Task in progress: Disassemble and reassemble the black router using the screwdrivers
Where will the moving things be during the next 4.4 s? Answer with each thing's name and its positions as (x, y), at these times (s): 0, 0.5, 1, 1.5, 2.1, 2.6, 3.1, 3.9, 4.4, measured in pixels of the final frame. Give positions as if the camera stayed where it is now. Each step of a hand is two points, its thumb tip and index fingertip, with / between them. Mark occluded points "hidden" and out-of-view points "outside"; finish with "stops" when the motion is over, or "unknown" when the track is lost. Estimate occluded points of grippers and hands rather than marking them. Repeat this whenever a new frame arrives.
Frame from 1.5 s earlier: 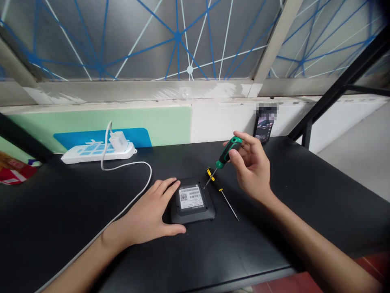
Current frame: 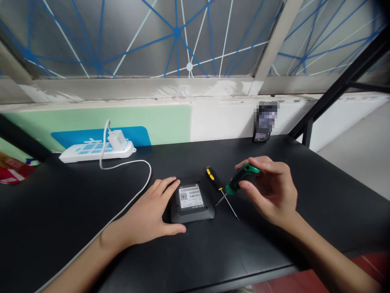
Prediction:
green and black screwdriver: (235, 185) (239, 188) (234, 187) (248, 194) (246, 178) (237, 166) (235, 167) (232, 169) (231, 170)
right hand: (239, 183)/(252, 163) (243, 193)/(256, 169) (235, 197)/(242, 172) (259, 196)/(273, 185) (260, 171)/(257, 157) (249, 159)/(251, 143) (246, 161)/(249, 145) (240, 166)/(244, 152) (241, 169)/(246, 155)

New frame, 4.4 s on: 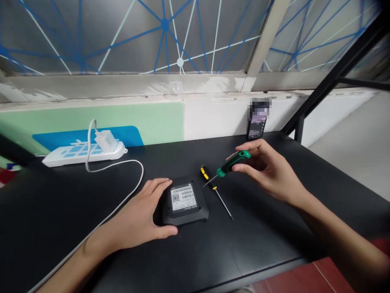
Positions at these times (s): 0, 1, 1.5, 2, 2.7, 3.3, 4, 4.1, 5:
right hand: (235, 168)/(239, 153) (228, 181)/(239, 184) (218, 177)/(219, 169) (188, 184)/(193, 178) (186, 170)/(194, 175) (186, 166)/(194, 176) (189, 193)/(188, 178) (192, 206)/(189, 178) (199, 230)/(186, 173)

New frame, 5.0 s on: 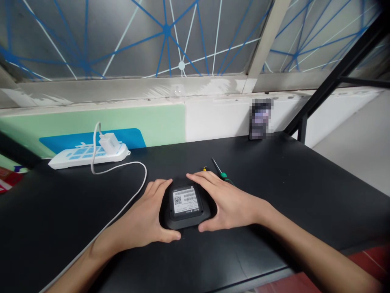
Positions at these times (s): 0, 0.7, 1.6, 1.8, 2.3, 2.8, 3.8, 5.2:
black router cover with label: (186, 202) (187, 200) (191, 187) (190, 188) (190, 186) (192, 187) (198, 182) (184, 183)
router body with green circuit board: hidden hidden (155, 208) (159, 209) (161, 209) (150, 209) (144, 224) (144, 224)
left hand: (173, 233)/(178, 183) (175, 234)/(169, 176) (136, 236)/(147, 184) (142, 236)/(152, 184) (145, 238)/(156, 185) (137, 230)/(146, 181) (199, 204)/(207, 160) (176, 206)/(169, 165)
right hand: (202, 232)/(188, 175) (202, 231)/(191, 168) (203, 215)/(201, 154) (204, 216)/(200, 154) (202, 215)/(201, 152) (205, 215)/(201, 154) (204, 212)/(205, 148) (196, 207)/(189, 157)

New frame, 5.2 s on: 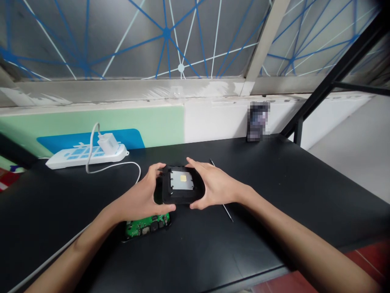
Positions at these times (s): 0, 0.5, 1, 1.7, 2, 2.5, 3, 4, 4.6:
black router cover with label: (182, 184) (183, 184) (185, 182) (183, 179) (184, 178) (184, 179) (184, 177) (184, 179) (190, 203)
left hand: (173, 207)/(168, 166) (173, 207)/(169, 163) (174, 203)/(171, 163) (173, 185)/(171, 160) (176, 194)/(172, 160) (177, 199)/(173, 159) (177, 196)/(175, 170) (176, 199)/(174, 170) (183, 233)/(182, 185)
right hand: (193, 208)/(187, 158) (195, 208)/(188, 158) (195, 204)/(189, 155) (192, 202)/(188, 156) (192, 202)/(189, 154) (192, 202)/(188, 154) (192, 200)/(188, 154) (192, 203)/(188, 156) (205, 232)/(191, 174)

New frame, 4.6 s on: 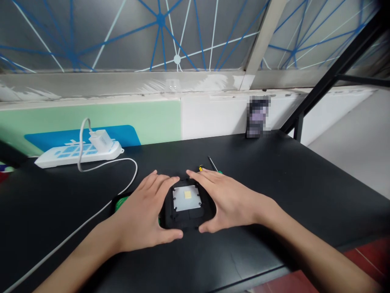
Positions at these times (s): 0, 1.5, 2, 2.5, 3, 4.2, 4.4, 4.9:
yellow and black screwdriver: (202, 169) (202, 169) (202, 169) (213, 188) (213, 173) (204, 176) (203, 176) (200, 180)
black router cover with label: (187, 202) (187, 210) (189, 216) (188, 211) stops
left hand: (179, 233)/(179, 183) (175, 242)/(179, 188) (178, 257)/(182, 193) (180, 247)/(177, 186) (180, 247)/(178, 192) stops
right hand: (203, 232)/(188, 171) (204, 172)/(204, 160) (198, 176)/(202, 161) (202, 172)/(200, 161) (209, 153)/(206, 141) (206, 166)/(211, 142) (205, 166)/(209, 143) (208, 171)/(203, 151)

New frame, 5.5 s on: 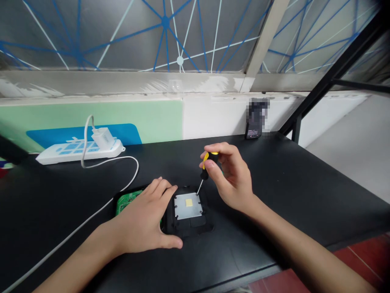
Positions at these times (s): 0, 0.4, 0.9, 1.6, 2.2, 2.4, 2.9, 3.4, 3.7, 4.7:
right hand: (206, 164)/(205, 150) (204, 164)/(205, 149) (200, 168)/(202, 154) (203, 178)/(201, 156) (198, 163)/(200, 151) (205, 163)/(200, 146) (200, 162)/(200, 148) (212, 159)/(203, 145) (208, 164)/(201, 149) (198, 165)/(199, 152)

